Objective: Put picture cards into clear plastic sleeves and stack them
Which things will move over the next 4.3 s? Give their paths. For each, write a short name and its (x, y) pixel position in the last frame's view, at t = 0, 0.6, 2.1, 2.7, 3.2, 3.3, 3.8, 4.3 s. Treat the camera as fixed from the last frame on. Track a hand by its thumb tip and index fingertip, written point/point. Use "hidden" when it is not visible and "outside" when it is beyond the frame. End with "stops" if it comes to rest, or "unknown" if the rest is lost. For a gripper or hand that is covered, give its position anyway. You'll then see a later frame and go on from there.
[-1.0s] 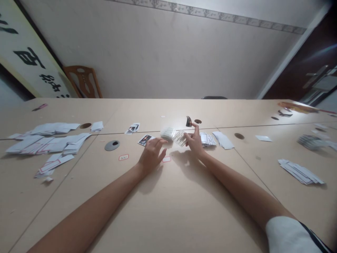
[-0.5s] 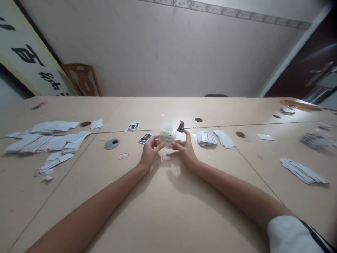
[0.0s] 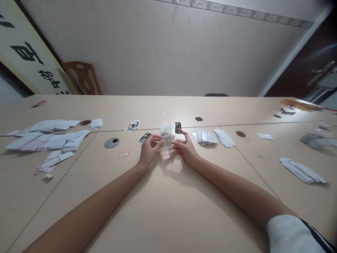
dark picture card sticker: (178, 128) (181, 128) (181, 128) (181, 126) (180, 125) (178, 126) (179, 125) (179, 138)
left hand: (166, 141)/(161, 139) (169, 146)/(171, 141) (161, 140)/(164, 139) (167, 145)/(169, 142) (165, 143)/(163, 136) (167, 145)/(164, 136) (168, 145)/(164, 135) (170, 147)/(168, 140)
right hand: (173, 142)/(178, 132) (172, 143)/(182, 131) (173, 142)/(181, 131) (175, 138)/(180, 130) (170, 145)/(180, 128) (170, 147)/(179, 129) (170, 146)/(181, 128) (183, 134)/(183, 140)

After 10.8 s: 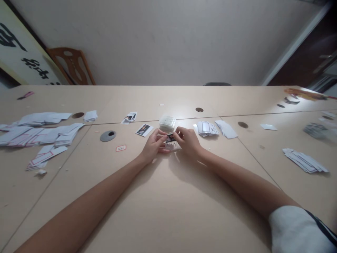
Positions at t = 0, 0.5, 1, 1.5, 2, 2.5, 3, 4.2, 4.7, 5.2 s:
dark picture card sticker: (171, 138) (172, 138) (170, 135) (168, 133) (169, 134) (168, 131) (169, 130) (253, 142) stops
clear plastic sleeve: (172, 144) (172, 144) (171, 142) (170, 139) (170, 139) (169, 138) (172, 135) (254, 145) (258, 146) (258, 146)
dark picture card sticker: (144, 130) (144, 130) (144, 130) (144, 130) (144, 130) (144, 130) (144, 130) (145, 129) (163, 129) (164, 130)
left hand: (170, 136)/(165, 137) (172, 136)/(166, 137) (167, 133)/(163, 135) (164, 131)/(160, 133) (164, 132)/(160, 134) (166, 137)/(161, 132) (168, 138)/(162, 131) (147, 133)/(146, 127) (161, 133)/(163, 127) (164, 137)/(167, 131)
right hand: (174, 133)/(178, 139) (175, 131)/(181, 139) (173, 131)/(178, 134) (174, 131)/(174, 133) (175, 128)/(176, 135) (174, 131)/(171, 130) (165, 142)/(171, 126) (246, 140)/(263, 131) (182, 135)/(183, 128) (169, 133)/(169, 134)

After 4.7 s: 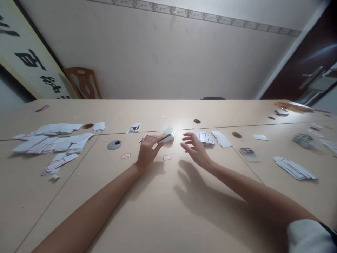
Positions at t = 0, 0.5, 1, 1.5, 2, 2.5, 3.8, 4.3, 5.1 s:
dark picture card sticker: (165, 138) (166, 140) (167, 144) (167, 146) (167, 146) (167, 146) (147, 137) (155, 138) (167, 141)
white sticker backing paper: hidden hidden hidden hidden hidden hidden (173, 139) (199, 133) (204, 137)
left hand: (163, 142)/(165, 137) (166, 146)/(168, 141) (166, 147)/(167, 144) (165, 148)/(166, 147) (165, 148)/(166, 146) (164, 147)/(165, 147) (143, 135)/(143, 137) (152, 137)/(152, 139) (163, 145)/(164, 146)
right hand: (181, 144)/(183, 138) (170, 142)/(170, 143) (168, 147)/(169, 147) (167, 148)/(167, 149) (166, 148)/(167, 148) (166, 148)/(166, 149) (176, 145)/(181, 147) (200, 133)/(202, 136) (169, 139)/(165, 145)

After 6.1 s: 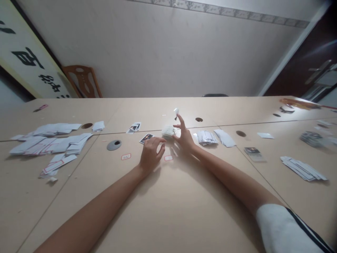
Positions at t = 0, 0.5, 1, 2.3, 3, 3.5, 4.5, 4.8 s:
dark picture card sticker: (176, 114) (172, 117) (173, 115) (180, 129) (183, 131) (184, 133) (184, 131) (184, 130)
clear plastic sleeve: (168, 131) (169, 131) (169, 132) (169, 143) (172, 146) (173, 149) (171, 146) (174, 145)
left hand: (164, 145)/(166, 143) (163, 145)/(166, 143) (163, 145)/(165, 143) (167, 142)/(161, 142) (173, 147)/(174, 144) (170, 150)/(174, 145) (166, 144)/(168, 139) (168, 145)/(168, 139)
right hand: (173, 135)/(178, 115) (173, 137)/(173, 119) (174, 132)/(174, 117) (177, 142)/(181, 128) (176, 142)/(183, 130) (174, 145)/(185, 133) (177, 141)/(184, 131) (180, 138)/(184, 131)

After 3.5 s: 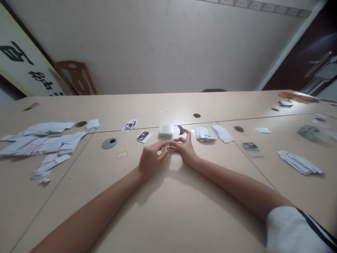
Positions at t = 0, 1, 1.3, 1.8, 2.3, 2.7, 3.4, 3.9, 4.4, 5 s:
dark picture card sticker: (181, 130) (181, 128) (180, 127) (176, 130) (175, 129) (178, 130) (180, 129) (186, 132) (171, 143) (171, 143)
left hand: (166, 148)/(170, 142) (162, 141)/(164, 136) (164, 142)/(164, 136) (167, 145)/(169, 137) (164, 142)/(163, 134) (166, 143)/(163, 141) (166, 142)/(163, 141) (169, 145)/(164, 140) (170, 146)/(165, 141) (169, 142)/(166, 142)
right hand: (171, 142)/(182, 130) (174, 138)/(181, 128) (176, 134)/(181, 127) (176, 135)/(177, 130) (172, 141)/(176, 129) (173, 140)/(179, 130) (174, 137)/(180, 128) (184, 131)/(184, 132) (172, 142)/(172, 143) (171, 141)/(171, 143)

